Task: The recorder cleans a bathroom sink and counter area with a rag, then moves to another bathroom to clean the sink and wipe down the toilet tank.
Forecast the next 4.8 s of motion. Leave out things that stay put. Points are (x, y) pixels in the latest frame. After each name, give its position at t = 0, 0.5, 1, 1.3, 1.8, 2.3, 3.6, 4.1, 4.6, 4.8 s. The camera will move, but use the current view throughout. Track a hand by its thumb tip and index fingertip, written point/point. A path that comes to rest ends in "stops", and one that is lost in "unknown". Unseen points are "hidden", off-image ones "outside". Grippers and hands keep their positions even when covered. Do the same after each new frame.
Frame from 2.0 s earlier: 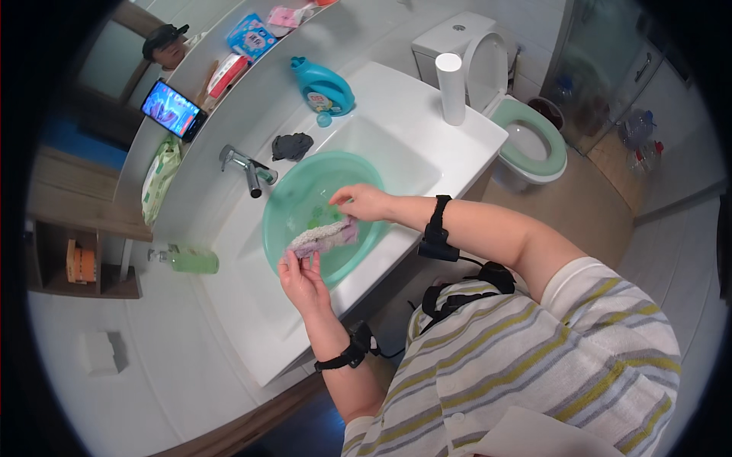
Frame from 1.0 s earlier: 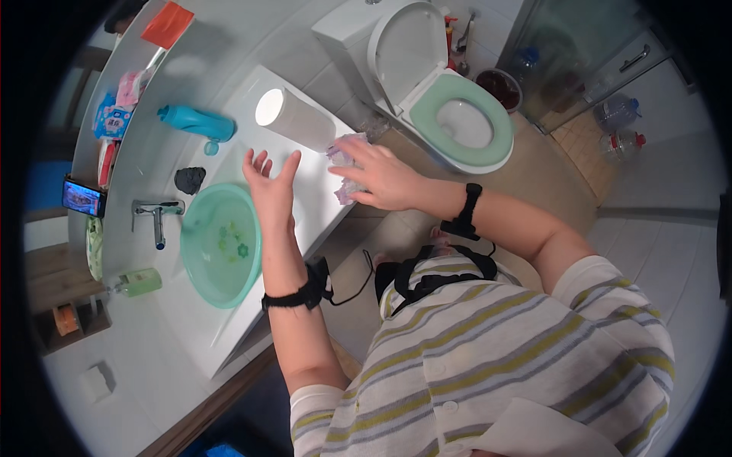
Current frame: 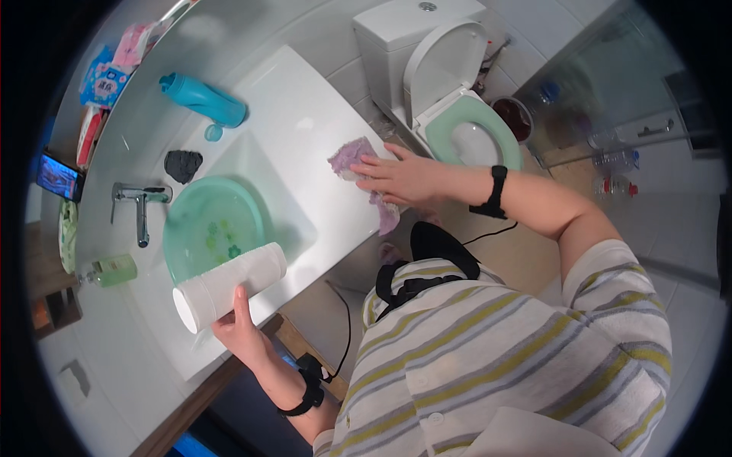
small purple and white rag: (360, 174) (285, 85) (331, 207) (309, 121) (340, 216) (260, 101) (312, 88) (365, 100) (314, 104) (312, 103)
white paper roll: (230, 287) (255, 293) (246, 207) (223, 204) (227, 246) (247, 269) (269, 122) (253, 94) (259, 104) (259, 104)
left hand: (237, 287)/(216, 280) (264, 303)/(245, 305) (263, 212)/(233, 224) (238, 205)/(211, 224) (243, 244)/(214, 261) (270, 266)/(242, 278) (279, 145)/(253, 148) (256, 106)/(237, 108) (265, 138)/(225, 149) (264, 144)/(225, 155)
right hand: (384, 197)/(362, 181) (297, 97)/(279, 85) (368, 213)/(337, 217) (330, 131)/(303, 124) (374, 213)/(349, 223) (267, 118)/(258, 108) (314, 99)/(309, 77) (372, 98)/(354, 90) (335, 132)/(317, 122) (329, 133)/(313, 122)

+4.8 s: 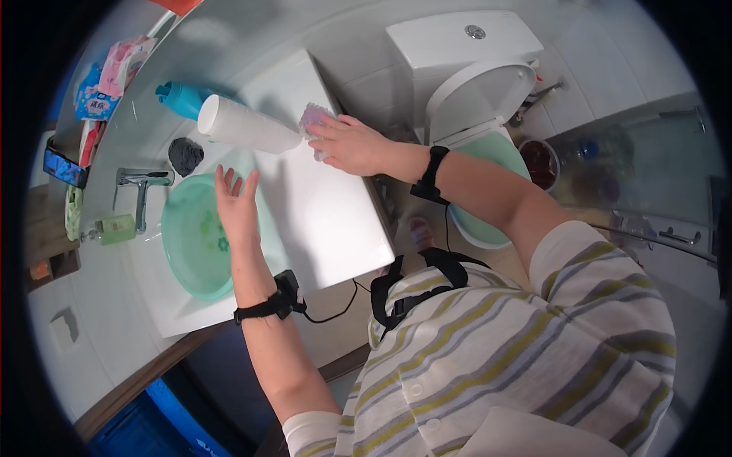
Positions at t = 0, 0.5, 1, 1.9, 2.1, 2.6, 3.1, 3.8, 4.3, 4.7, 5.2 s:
small purple and white rag: (317, 123) (354, 237) (379, 219) (300, 70) (331, 124) (338, 141) (338, 119) (318, 107) (375, 220) (342, 149) (374, 223)
left hand: (256, 169)/(221, 165) (330, 229)/(306, 196) (355, 238)/(342, 168) (361, 260)/(343, 182) (356, 258)/(339, 183) (355, 263)/(342, 185) (357, 255)/(343, 171) (351, 249)/(338, 172) (345, 248)/(339, 166) stops
right hand: (328, 160)/(314, 144) (372, 273)/(359, 260) (381, 237)/(378, 206) (298, 73)/(299, 71) (331, 143)/(328, 120) (336, 158)/(337, 135) (338, 117)/(337, 113) (316, 112)/(315, 100) (372, 230)/(370, 219) (341, 168)/(336, 146) (369, 224)/(367, 223)

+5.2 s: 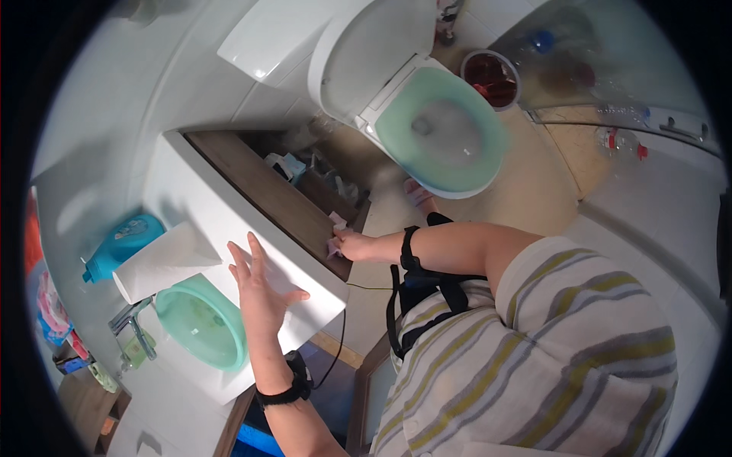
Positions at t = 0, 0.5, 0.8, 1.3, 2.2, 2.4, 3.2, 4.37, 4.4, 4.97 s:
small purple and white rag: (336, 234) (332, 239) (363, 221) (341, 123) (262, 34) (246, 33) (333, 1) (275, 0) (259, 14) (299, 9)
left hand: (307, 299)/(249, 235) (303, 289)/(248, 222) (300, 279)/(244, 214) (299, 289)/(243, 229) (314, 152)/(277, 129) (296, 116)/(261, 97) (268, 102)/(264, 72) (290, 106)/(272, 75) (288, 108)/(270, 77) (282, 245)/(254, 219)
right hand: (331, 240)/(330, 237) (333, 239)/(320, 226) (363, 220)/(354, 200) (360, 100)/(318, 85) (271, 83)/(254, 55) (252, 60)/(240, 44) (328, 42)/(329, 36) (278, 16)/(281, 11) (264, 30)/(267, 25) (318, 18)/(313, 15)

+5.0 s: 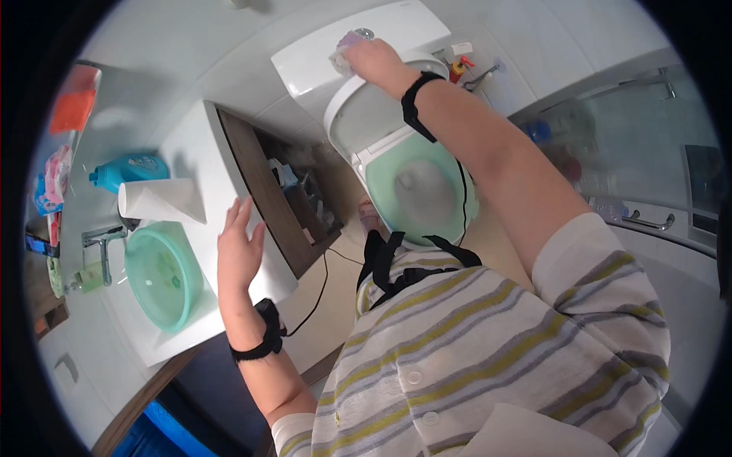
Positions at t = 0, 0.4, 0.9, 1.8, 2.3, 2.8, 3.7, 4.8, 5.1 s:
small purple and white rag: (348, 49) (400, 37) (442, 55) (167, 301) (186, 268) (160, 297) (154, 309) (200, 252) (195, 283)
left hand: (262, 227)/(249, 198) (268, 278)/(245, 250) (271, 272)/(247, 244) (209, 356)/(197, 340) (222, 374)/(214, 361) (178, 331)/(166, 319) (148, 303)/(151, 286) (141, 305)/(160, 289) (150, 298)/(168, 284)
right hand: (358, 62)/(356, 58) (416, 35)/(419, 35) (450, 50)/(445, 48) (172, 307)/(158, 287) (202, 276)/(202, 264) (146, 296)/(145, 294) (150, 312)/(150, 294) (199, 257)/(197, 245) (190, 283)/(193, 282)

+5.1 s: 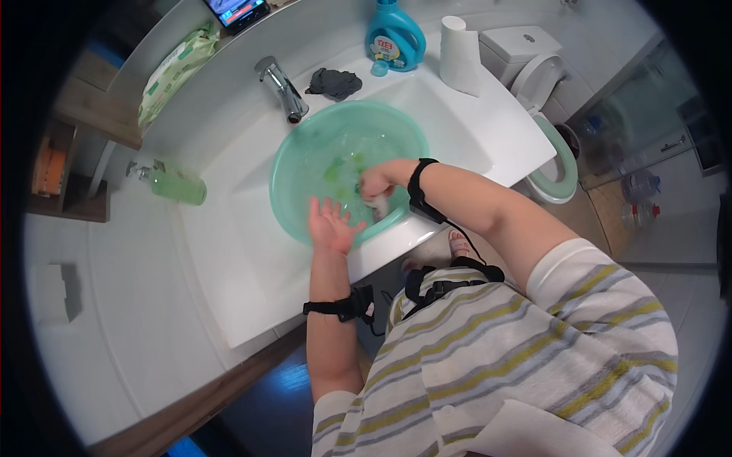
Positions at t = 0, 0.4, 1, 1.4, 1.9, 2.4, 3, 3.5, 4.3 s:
small purple and white rag: (375, 200) (353, 199) (314, 198) (321, 189) (336, 170) (379, 171) (334, 205) (327, 204) (315, 202)
left hand: (313, 197)/(330, 199) (317, 173)/(336, 160) (300, 185)/(319, 168) (296, 183)/(323, 165) (296, 181)/(320, 176) (305, 191)/(323, 188) (317, 186)/(334, 179) (310, 191)/(325, 176) (307, 183)/(322, 170)
right hand: (369, 199)/(369, 202) (326, 181)/(335, 176) (306, 204)/(307, 180) (315, 196)/(317, 170) (333, 169)/(331, 167) (382, 181)/(376, 167) (327, 199)/(326, 194) (313, 214)/(310, 194) (311, 197)/(308, 197)

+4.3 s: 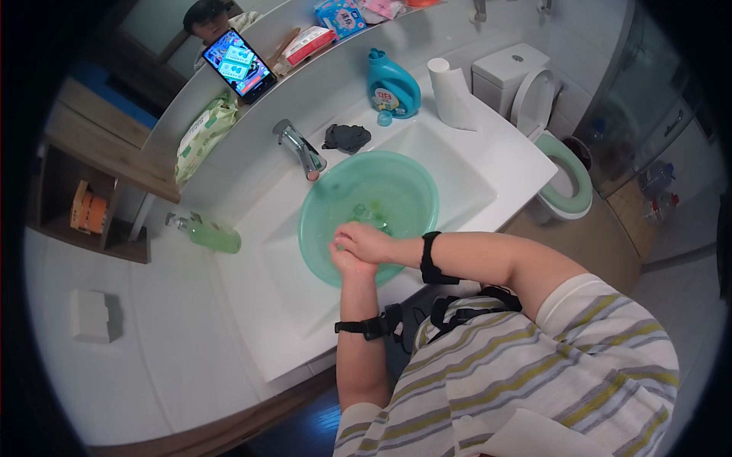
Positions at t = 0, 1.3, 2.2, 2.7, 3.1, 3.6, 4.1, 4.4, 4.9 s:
small purple and white rag: (342, 246) (374, 238) hidden hidden (342, 236) (351, 234) (359, 233) (364, 232) (237, 287)
left hand: (334, 229)/(346, 216) (352, 230)/(368, 227) (333, 220)/(342, 208) (331, 231)/(344, 217) (315, 236)/(339, 218) (324, 237)/(342, 231) (348, 222)/(367, 217) (351, 220)/(366, 209) (234, 287)/(251, 280)
right hand: (338, 242)/(335, 242) (359, 232)/(359, 237) (332, 235)/(331, 226) (329, 246)/(329, 231) (339, 242)/(329, 226) (356, 196)/(363, 199) (357, 200)/(370, 206) (348, 212)/(352, 217) (382, 223)/(382, 209)

